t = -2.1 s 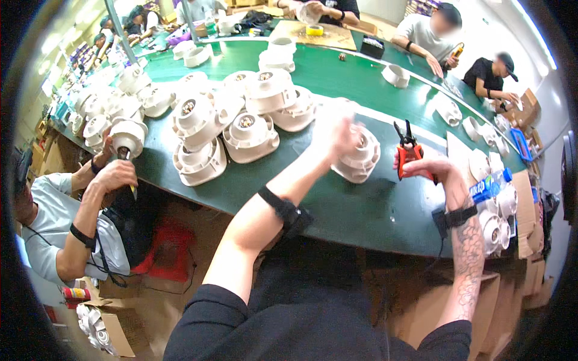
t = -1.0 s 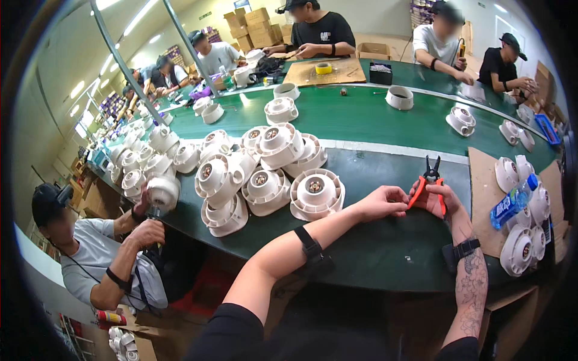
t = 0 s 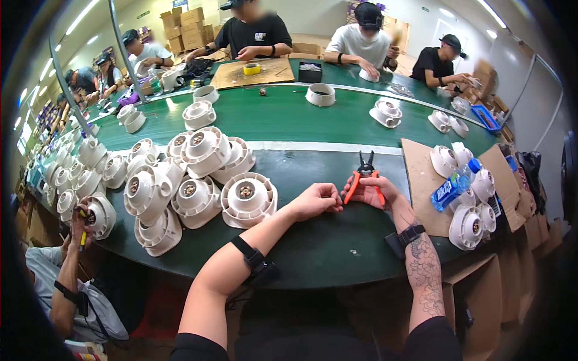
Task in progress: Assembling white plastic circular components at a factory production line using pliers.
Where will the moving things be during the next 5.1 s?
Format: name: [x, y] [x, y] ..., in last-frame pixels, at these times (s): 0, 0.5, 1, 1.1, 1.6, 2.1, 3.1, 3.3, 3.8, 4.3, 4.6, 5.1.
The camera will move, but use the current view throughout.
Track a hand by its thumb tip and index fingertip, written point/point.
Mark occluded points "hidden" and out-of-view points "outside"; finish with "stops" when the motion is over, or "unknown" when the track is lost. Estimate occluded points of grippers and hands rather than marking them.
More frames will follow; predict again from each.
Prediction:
orange-handled pliers: [365, 173] [367, 174] [368, 173] [369, 173] [368, 173] [367, 173] [360, 116] [363, 121] [355, 176] [380, 187] [368, 188] [364, 191]
white round plastic housing: [386, 112] [386, 112] [386, 112] [386, 112] [386, 112] [386, 112] [386, 112] [340, 110] [269, 173] [277, 248] [285, 254] [288, 253]
left hand: [337, 202]/[334, 201] [341, 200]/[336, 200] [343, 198]/[339, 199] [345, 199]/[341, 199] [343, 200]/[341, 199] [342, 200]/[339, 199] [341, 201]/[339, 200] [342, 200]/[340, 200] [324, 162]/[326, 167] [340, 172]/[334, 170] [340, 175]/[337, 175] [340, 177]/[342, 182]
right hand: [363, 179]/[351, 180] [364, 179]/[354, 179] [368, 176]/[355, 177] [369, 177]/[356, 178] [368, 177]/[356, 178] [367, 177]/[354, 179] [366, 124]/[367, 114] [370, 129]/[367, 120] [358, 195]/[353, 170] [398, 196]/[390, 175] [385, 175]/[376, 162] [376, 178]/[369, 166]

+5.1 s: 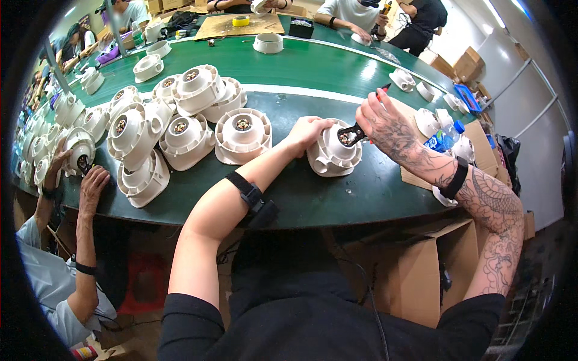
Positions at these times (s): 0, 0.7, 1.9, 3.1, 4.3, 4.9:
orange-handled pliers: [359, 132] [356, 127] [356, 161] [350, 154] [344, 155] [351, 156]
white round plastic housing: [335, 147] [338, 142] [353, 124] [352, 128] [338, 124] [337, 124]
left hand: [332, 121]/[332, 127] [326, 115]/[327, 122] [332, 116]/[314, 97] [332, 115]/[314, 100] [329, 116]/[314, 102] [335, 118]/[319, 102]
right hand: [371, 121]/[365, 109] [363, 115]/[362, 104] [350, 175]/[365, 181] [345, 172]/[361, 170] [328, 185]/[345, 174] [346, 182]/[355, 177]

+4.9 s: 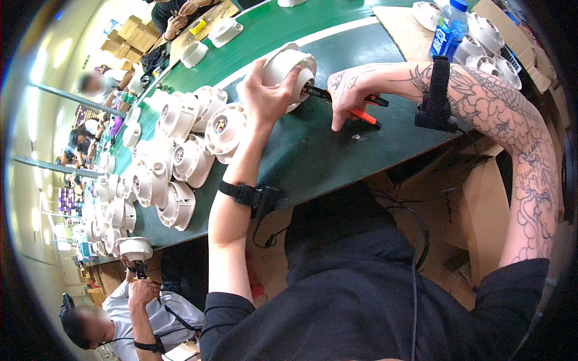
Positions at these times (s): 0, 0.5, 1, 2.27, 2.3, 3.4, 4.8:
orange-handled pliers: [334, 98] [333, 94] [350, 107] [335, 72] [333, 74] [336, 73] [339, 71]
white round plastic housing: [289, 78] [288, 75] [209, 66] [191, 121] [191, 121] [213, 95] [173, 136]
left hand: [299, 67]/[277, 61] [294, 67]/[271, 60] [196, 60]/[190, 64] [141, 120]/[140, 117] [148, 119]/[145, 115] [226, 140]/[230, 114] [245, 144]/[245, 135]
right hand: [340, 131]/[354, 118] [338, 129]/[352, 115] [357, 133]/[364, 107] [345, 75]/[334, 88] stops

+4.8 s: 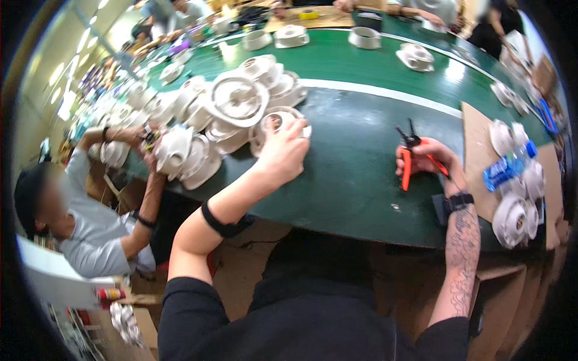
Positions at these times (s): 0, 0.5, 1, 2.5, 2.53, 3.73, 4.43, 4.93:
white round plastic housing: [278, 132] [267, 138] stops
white round plastic housing: [238, 98] [238, 98] [238, 98] [238, 98] [238, 98] [226, 14] [261, 30] [173, 76]
left hand: [297, 151]/[301, 143] [333, 170]/[335, 162] [394, 167]/[393, 166] [397, 157]/[397, 158] [397, 156]/[397, 158] [214, 39]/[231, 32] [267, 25]/[276, 17] [368, 100]/[367, 97]
right hand: [417, 149]/[401, 154] [417, 146]/[400, 151] [419, 147]/[401, 153] [420, 142]/[404, 151] [419, 142]/[404, 151] [407, 145]/[398, 159] [405, 146]/[395, 159] [412, 146]/[397, 160]

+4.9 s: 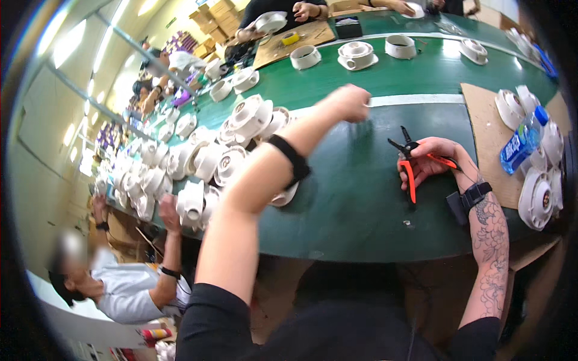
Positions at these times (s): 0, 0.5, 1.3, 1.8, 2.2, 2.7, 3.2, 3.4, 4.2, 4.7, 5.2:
orange-handled pliers: [410, 151] [413, 149] [417, 147] [419, 146] [418, 143] [412, 140] [420, 139] [420, 141] [378, 177] [368, 169] [370, 169]
left hand: [364, 112]/[363, 108] [384, 113]/[384, 111] [387, 117]/[389, 116] [386, 115]/[387, 113] [383, 187]/[385, 182] [298, 308]/[298, 307] [305, 308]/[312, 307] [291, 302]/[298, 302] [274, 232]/[280, 235] [284, 210]/[289, 214] [312, 187]/[315, 191]
right hand: [414, 151]/[402, 169] [418, 142]/[406, 159] [422, 141]/[412, 156] [424, 140]/[412, 156] [424, 133]/[410, 149] [413, 129]/[403, 145] [422, 130]/[410, 145] [421, 131]/[410, 147] [391, 176]/[370, 180] [382, 182]/[360, 192] [378, 186]/[361, 190]

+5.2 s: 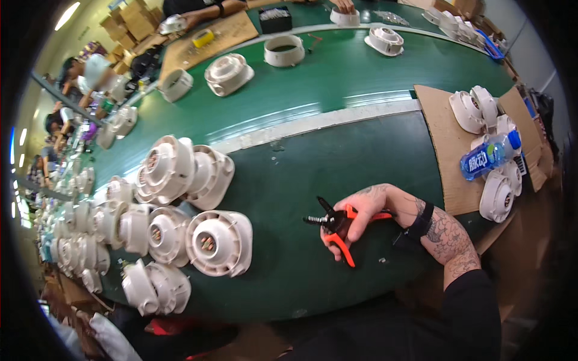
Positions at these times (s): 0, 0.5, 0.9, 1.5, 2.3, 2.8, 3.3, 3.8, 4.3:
orange-handled pliers: [339, 221] [349, 223] [342, 216] [327, 210] [357, 179] [358, 178] [353, 184] stops
left hand: [254, 217]/[258, 219] [296, 330]/[300, 332] [290, 346]/[294, 346] [250, 343]/[251, 345] [338, 180]/[331, 184] [335, 192]/[329, 193] [337, 194]/[333, 194] [332, 202]/[329, 201] [332, 199]/[328, 198]
right hand: [353, 242]/[333, 246] [383, 238]/[342, 239] [351, 216]/[329, 222] [337, 211]/[316, 217] [372, 179]/[353, 177] [380, 184]/[343, 185] [369, 192]/[338, 192] [370, 199]/[337, 199] [359, 196]/[335, 195]

